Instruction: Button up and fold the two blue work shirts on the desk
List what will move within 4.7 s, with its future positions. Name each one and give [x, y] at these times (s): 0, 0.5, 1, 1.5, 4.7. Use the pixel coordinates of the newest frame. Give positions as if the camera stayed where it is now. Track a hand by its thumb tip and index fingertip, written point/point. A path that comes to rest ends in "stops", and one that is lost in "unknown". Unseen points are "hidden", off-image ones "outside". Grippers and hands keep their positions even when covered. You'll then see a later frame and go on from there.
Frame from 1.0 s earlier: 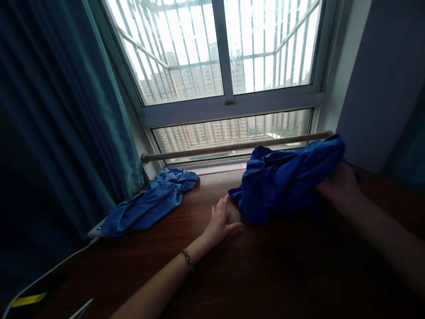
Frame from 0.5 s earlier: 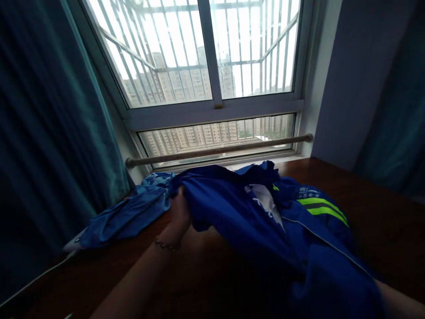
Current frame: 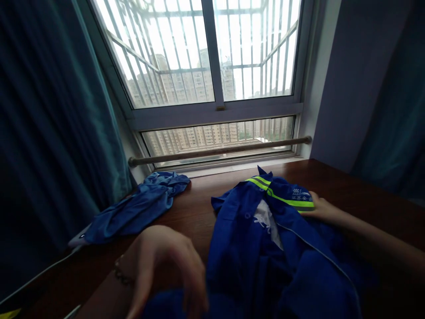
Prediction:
dark blue work shirt with neon yellow stripes: [276, 244] [273, 230] [263, 224] [262, 226] [260, 259]
left hand: [152, 305]/[200, 290] [210, 197]/[210, 197] [160, 191]/[156, 182] [222, 199]/[215, 194] outside/[217, 311]
right hand: [302, 210]/[305, 195] [289, 168]/[286, 163] [267, 167]/[267, 161] [285, 179]/[287, 181] [292, 250]/[285, 246]

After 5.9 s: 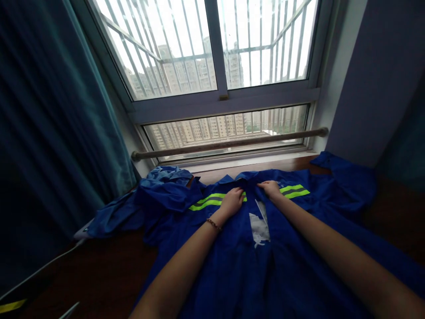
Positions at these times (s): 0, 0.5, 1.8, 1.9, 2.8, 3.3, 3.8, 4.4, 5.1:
dark blue work shirt with neon yellow stripes: [260, 248] [259, 248] [260, 248] [259, 248] [259, 248] [256, 243] stops
left hand: [244, 194]/[245, 191] [243, 196]/[246, 197] [247, 205]/[249, 200] [247, 208]/[246, 203] [245, 206]/[243, 202] [241, 194]/[238, 193] stops
right hand: [257, 184]/[259, 185] [246, 178]/[245, 180] [256, 190]/[252, 189] [257, 190]/[252, 189] [247, 200]/[245, 201] [242, 190]/[240, 191] [241, 192]/[239, 191] stops

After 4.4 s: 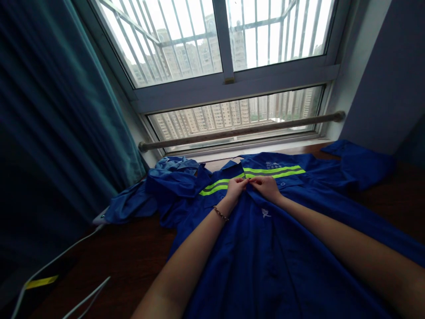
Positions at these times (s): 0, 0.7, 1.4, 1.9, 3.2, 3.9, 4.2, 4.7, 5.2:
dark blue work shirt with neon yellow stripes: [266, 229] [265, 228] [265, 229] [265, 229] [266, 229] [266, 231] [265, 230] [259, 220] [259, 216]
left hand: [251, 179]/[248, 183] [249, 181]/[246, 183] [250, 183]/[245, 181] [249, 185]/[245, 180] [251, 184]/[248, 179] [250, 182]/[250, 186] [247, 182]/[252, 184] [245, 172]/[248, 172] [255, 192]/[255, 193]
right hand: [251, 182]/[249, 182] [251, 183]/[251, 181] [252, 183]/[253, 180] [252, 184]/[253, 181] [255, 184]/[252, 180] [254, 195]/[254, 190] [264, 193]/[260, 192] [254, 186]/[255, 188] [258, 183]/[257, 184]

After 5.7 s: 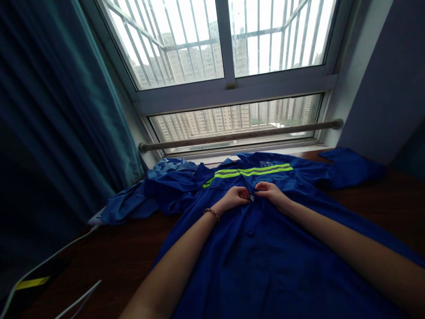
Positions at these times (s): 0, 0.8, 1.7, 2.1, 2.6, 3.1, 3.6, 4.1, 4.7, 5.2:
left hand: [251, 203]/[249, 199] [250, 196]/[248, 194] [248, 200]/[248, 199] [249, 200]/[248, 197] [253, 196]/[250, 196] [248, 192]/[245, 189] [250, 193]/[246, 191] [249, 196]/[245, 190] [251, 197]/[249, 190] [251, 195]/[256, 192]
right hand: [254, 194]/[256, 189] [252, 195]/[250, 198] [253, 195]/[249, 196] [253, 196]/[250, 197] [253, 198]/[254, 198] [253, 194]/[254, 193] [253, 197]/[254, 199] [252, 195]/[254, 196] stops

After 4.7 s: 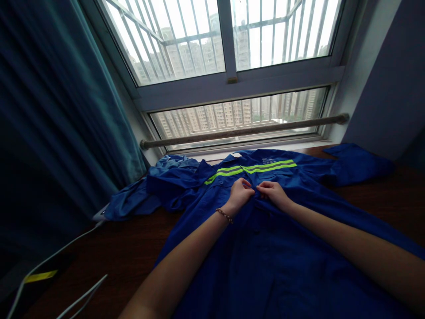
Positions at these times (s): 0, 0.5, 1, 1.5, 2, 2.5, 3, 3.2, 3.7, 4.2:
dark blue work shirt with neon yellow stripes: [259, 222] [259, 222] [258, 224] [255, 213] [258, 216] [258, 218] [259, 219] [259, 218] [258, 221] [258, 221]
left hand: [254, 193]/[251, 187] [254, 192]/[259, 188] [250, 190]/[249, 188] [245, 176]/[245, 175] [251, 208]/[251, 206] [251, 211]/[251, 211] [250, 207]/[252, 205] [250, 204]/[251, 203] [252, 209]/[252, 209] [255, 208]/[254, 207]
right hand: [256, 188]/[259, 192] [257, 186]/[260, 192] [262, 212]/[261, 205] [260, 195]/[257, 193] [261, 196]/[258, 195] [260, 196]/[258, 198] [255, 200]/[254, 200] [256, 197]/[254, 197] [253, 204]/[253, 202] [254, 204]/[254, 201]

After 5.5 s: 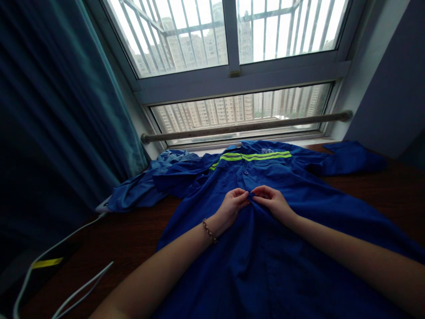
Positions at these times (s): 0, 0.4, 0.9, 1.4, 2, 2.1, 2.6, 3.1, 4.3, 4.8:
dark blue work shirt with neon yellow stripes: [258, 214] [257, 214] [257, 215] [256, 209] [256, 203] stops
left hand: [251, 194]/[247, 195] [252, 195]/[247, 193] [253, 197]/[250, 196] [247, 187]/[246, 184] [246, 182]/[249, 182] [250, 186]/[253, 188] [253, 210]/[251, 208] [256, 212]/[258, 211] [259, 210]/[253, 205] [256, 203]/[251, 201]
right hand: [253, 198]/[252, 193] [254, 198]/[254, 193] [250, 203]/[251, 193] [253, 184]/[252, 181] [249, 219]/[255, 202] [249, 221]/[255, 203] [262, 212]/[264, 212] [265, 205]/[264, 201] [261, 199]/[259, 198] [263, 196]/[262, 195]

